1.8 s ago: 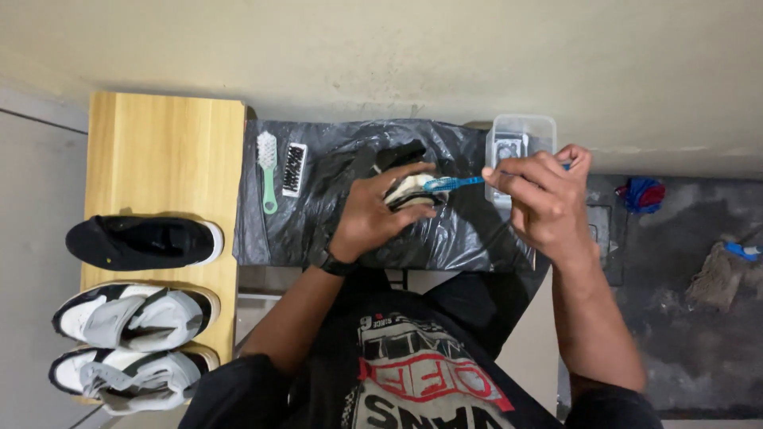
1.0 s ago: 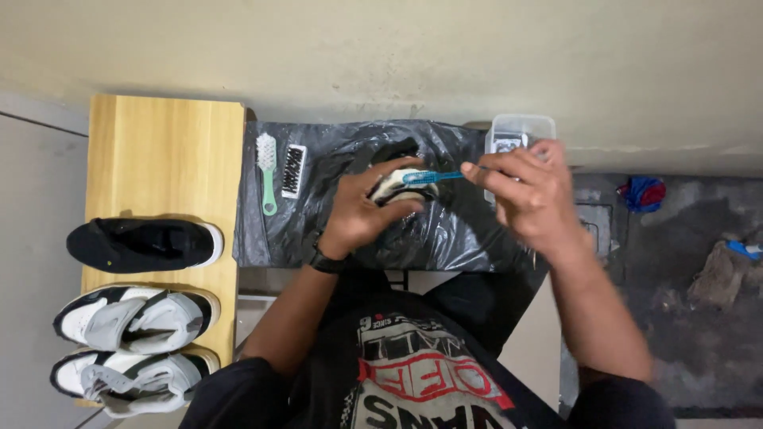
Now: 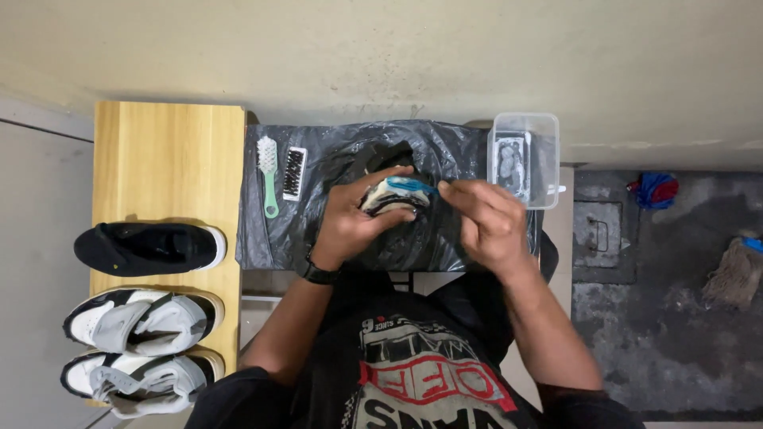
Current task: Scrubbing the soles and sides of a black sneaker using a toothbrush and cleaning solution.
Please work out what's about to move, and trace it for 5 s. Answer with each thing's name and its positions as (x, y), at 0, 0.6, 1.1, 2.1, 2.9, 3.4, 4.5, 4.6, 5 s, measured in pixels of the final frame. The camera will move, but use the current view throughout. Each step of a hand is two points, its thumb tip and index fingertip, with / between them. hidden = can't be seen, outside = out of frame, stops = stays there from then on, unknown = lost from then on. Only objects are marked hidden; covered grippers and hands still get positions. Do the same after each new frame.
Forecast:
black sneaker with white sole: (389, 184) (370, 186) (350, 200) (347, 206) (349, 202) (346, 202) (350, 179) (362, 174) (378, 178)
blue toothbrush: (432, 189) (412, 202) (389, 214) (403, 207) (380, 242) (400, 207) (521, 161) stops
left hand: (414, 218)/(403, 171) (393, 215)/(370, 177) (348, 233)/(325, 192) (350, 248)/(331, 211) (345, 244)/(326, 216) (339, 245)/(318, 214) (307, 212)/(285, 196) (329, 204)/(304, 192) (346, 214)/(326, 210)
right hand: (454, 196)/(438, 194) (423, 208)/(415, 213) (402, 222)/(393, 216) (411, 221)/(407, 213) (391, 259)/(384, 247) (408, 224)/(403, 214) (529, 195)/(524, 174) (537, 187)/(530, 171) (525, 178)/(519, 168)

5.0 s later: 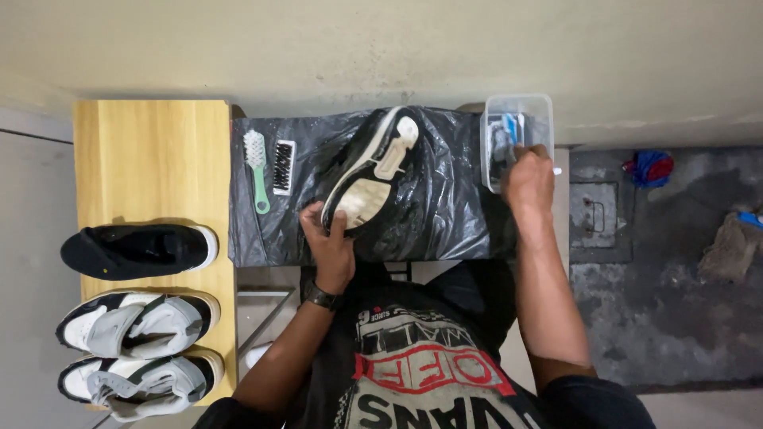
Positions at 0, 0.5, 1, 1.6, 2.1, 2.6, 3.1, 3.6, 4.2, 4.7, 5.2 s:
black sneaker with white sole: (370, 172) (371, 173) (370, 182) (372, 182) (378, 183) (389, 181) (383, 180) (384, 178) (389, 179) (387, 190) (385, 187)
blue toothbrush: (516, 142) (492, 148) (401, 202) (410, 174) (394, 212) (410, 191) (427, 147) (404, 181) (435, 174) (414, 209) (415, 197)
left hand: (339, 210)/(318, 206) (335, 219)/(321, 199) (337, 217)/(320, 198) (344, 212)/(328, 193) (351, 222)/(330, 201) (372, 176)/(386, 145) (373, 195)/(369, 142) (375, 176)/(379, 129) (396, 162)/(396, 137) (413, 153)/(380, 162) (395, 158)/(404, 136)
right hand: (520, 165)/(513, 155) (503, 185)/(496, 163) (420, 222)/(407, 212) (422, 197)/(413, 189) (410, 230)/(399, 220) (425, 217)/(414, 196) (438, 175)/(428, 157) (422, 204)/(407, 184) (441, 199)/(435, 182) (427, 237)/(417, 217) (427, 229)/(417, 206)

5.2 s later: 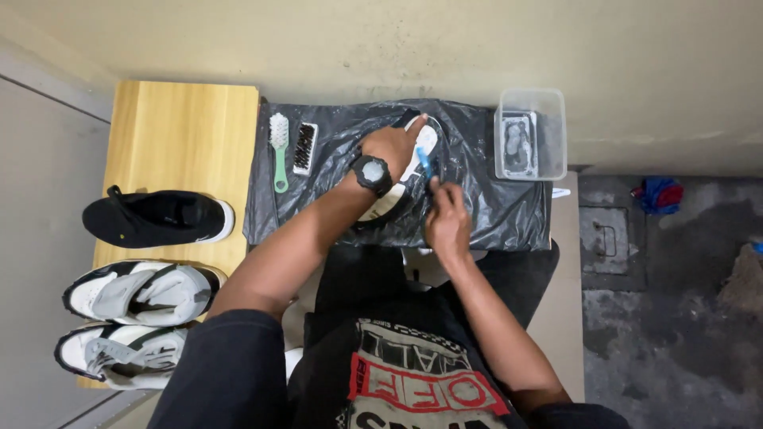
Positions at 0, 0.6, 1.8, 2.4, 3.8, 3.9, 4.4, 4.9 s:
black sneaker with white sole: (398, 173) (395, 171) (396, 176) (389, 174) stops
blue toothbrush: (429, 174) (430, 185) (377, 207) (375, 209) (399, 199) (386, 204) (375, 225) (401, 197)
left hand: (410, 143)/(418, 124) (424, 125)/(408, 131) (436, 126)/(434, 129) (432, 134)/(431, 142) (439, 137)/(430, 134) (441, 138)/(431, 133) (442, 138)/(437, 130) (441, 136)/(438, 131)
right hand: (440, 207)/(431, 183) (441, 215)/(433, 193) (394, 227)/(383, 214) (394, 228)/(376, 213) (401, 210)/(391, 198) (395, 220)/(382, 209) (395, 237)/(375, 227) (405, 210)/(394, 197)

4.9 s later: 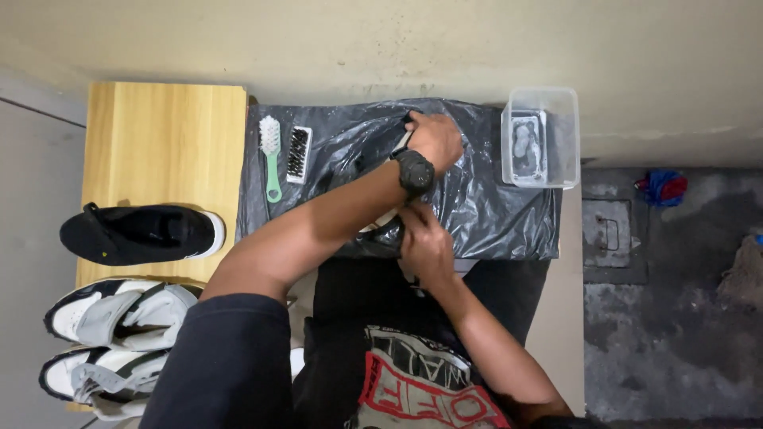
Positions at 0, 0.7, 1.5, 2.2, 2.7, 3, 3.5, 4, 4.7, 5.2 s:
black sneaker with white sole: (386, 176) (392, 179) (388, 180) (402, 170) (401, 168) (403, 166) (402, 169) (400, 169) stops
blue toothbrush: (403, 210) (386, 229) (406, 200) (551, 150) (548, 134) (546, 130) stops
left hand: (445, 140)/(441, 134) (447, 136)/(440, 138) (447, 131)/(442, 138) (393, 205)/(387, 172) (389, 207)/(382, 177) (391, 204)/(383, 173) (412, 180)/(396, 134) (413, 176)/(396, 136) stops
right hand: (408, 224)/(395, 210) (399, 245)/(382, 232) (410, 217)/(399, 201) (561, 198)/(555, 169) (552, 152)/(554, 156) (551, 151)/(548, 151) (544, 160)/(544, 154) (537, 165)/(538, 150) (543, 162)/(541, 151) (543, 163)/(539, 146)

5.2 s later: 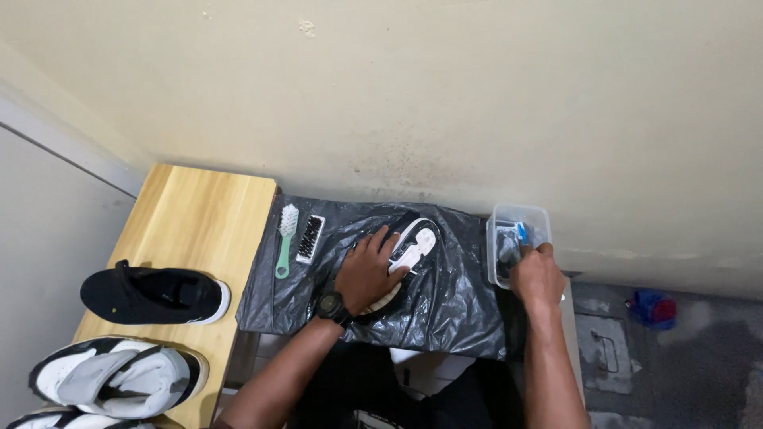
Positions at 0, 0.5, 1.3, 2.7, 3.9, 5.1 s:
left hand: (407, 267)/(396, 233) (407, 270)/(397, 236) (398, 261)/(398, 236) (394, 258)/(387, 253) (394, 257)/(386, 255) (397, 258)/(395, 251)

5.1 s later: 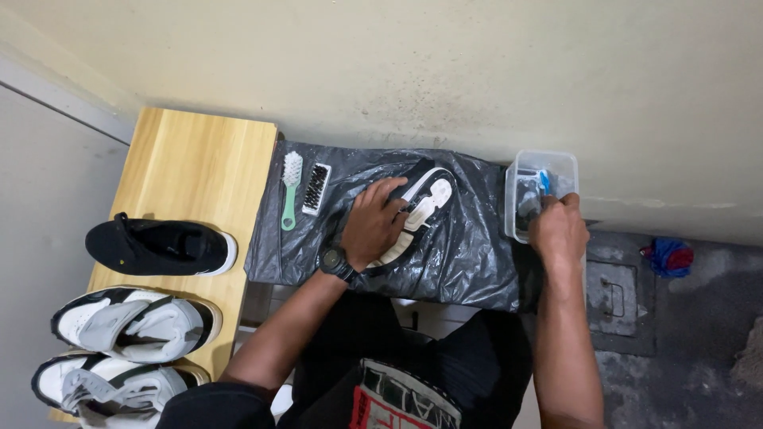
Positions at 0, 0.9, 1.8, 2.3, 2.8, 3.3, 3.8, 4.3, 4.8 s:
blue toothbrush: (546, 191) (545, 191) (523, 193) (523, 193) (524, 188) (447, 210) (419, 234) (430, 232) (435, 243)
left hand: (407, 210)/(405, 203) (408, 215)/(409, 202) (408, 214)/(410, 200) (407, 213)/(411, 200) (400, 204)/(407, 189) (403, 204)/(411, 192) (387, 200)/(407, 195) (385, 202)/(409, 196) (392, 201)/(408, 196)
right hand: (550, 219)/(546, 204) (545, 221)/(542, 204) (525, 212)/(517, 205) (527, 206)/(520, 205) (529, 225)/(523, 206) (453, 238)/(448, 222) (426, 262)/(419, 246) (438, 258)/(430, 241) (442, 268)/(434, 254)

